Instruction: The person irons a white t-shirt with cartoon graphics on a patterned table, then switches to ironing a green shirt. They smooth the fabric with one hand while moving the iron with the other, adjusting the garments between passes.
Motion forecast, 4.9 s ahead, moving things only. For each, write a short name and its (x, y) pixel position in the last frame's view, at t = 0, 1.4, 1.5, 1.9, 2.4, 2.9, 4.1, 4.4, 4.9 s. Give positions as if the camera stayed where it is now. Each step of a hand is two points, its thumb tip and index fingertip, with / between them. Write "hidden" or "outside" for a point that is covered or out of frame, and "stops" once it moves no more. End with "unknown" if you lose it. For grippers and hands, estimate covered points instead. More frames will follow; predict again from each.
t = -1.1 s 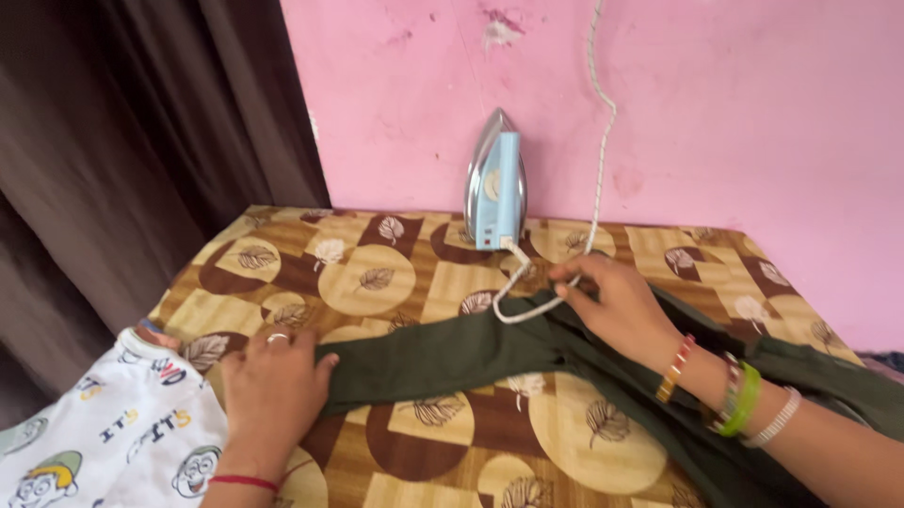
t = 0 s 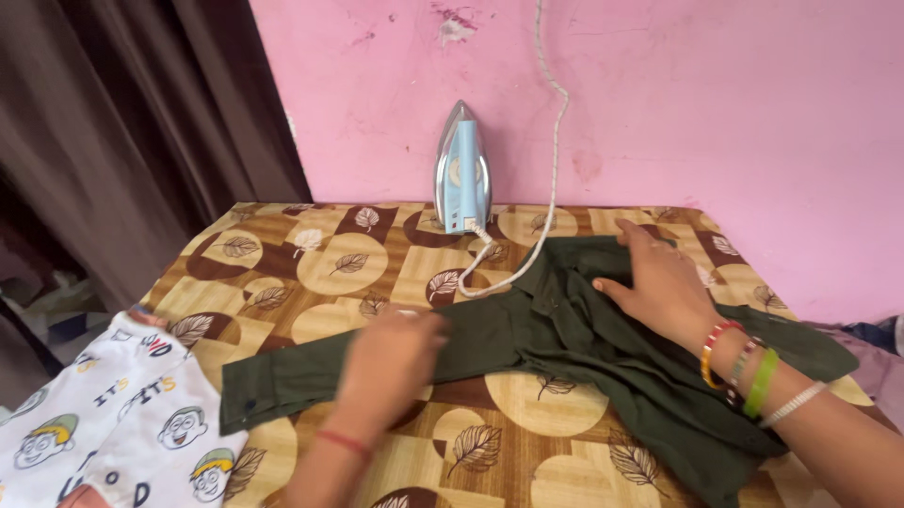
dark green shirt: (579, 325) (616, 338) (618, 341) (606, 321) (626, 316) (570, 328) stops
light blue electric iron: (462, 172) (462, 172) (462, 172) (462, 172) (462, 172) (462, 172) (466, 170) (462, 172) (545, 273)
left hand: (436, 339)/(430, 332) (533, 348)/(514, 300) (522, 344)/(511, 302) (514, 345)/(513, 310) (527, 361)/(506, 311) (375, 358)/(345, 328) (408, 250)/(383, 227) (405, 254)/(381, 229) (422, 257)/(403, 229)
right hand: (599, 283)/(624, 220) (639, 262)/(619, 250) (621, 284)/(617, 268) (596, 386)/(592, 374) (536, 335)/(524, 310) (500, 332)/(507, 289) (461, 180)/(471, 171) (456, 172)/(464, 172) (534, 229)/(536, 229)

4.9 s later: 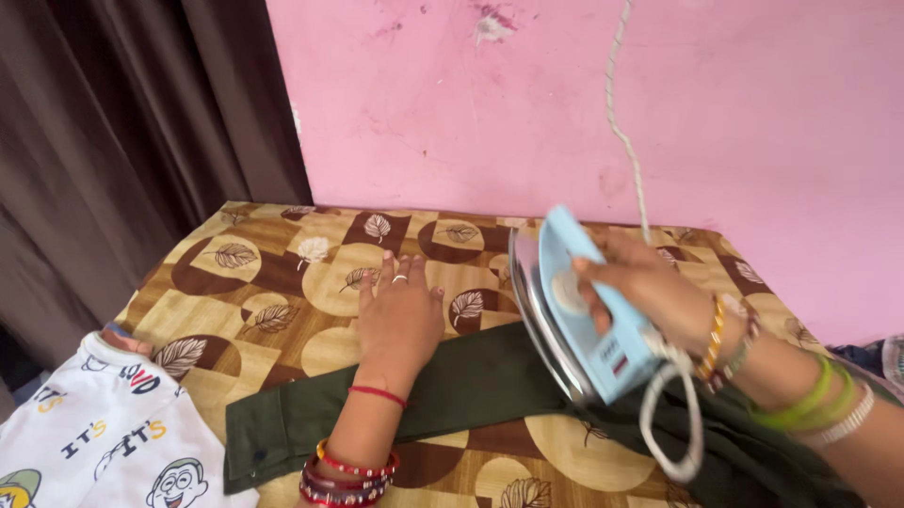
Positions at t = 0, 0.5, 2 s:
light blue electric iron: (582, 310) (549, 376) (480, 370)
left hand: (439, 287)/(415, 254) (411, 391)/(386, 339) (392, 395)/(372, 351)
right hand: (578, 265)/(574, 262) (521, 330)/(517, 279) (439, 334)/(448, 282)

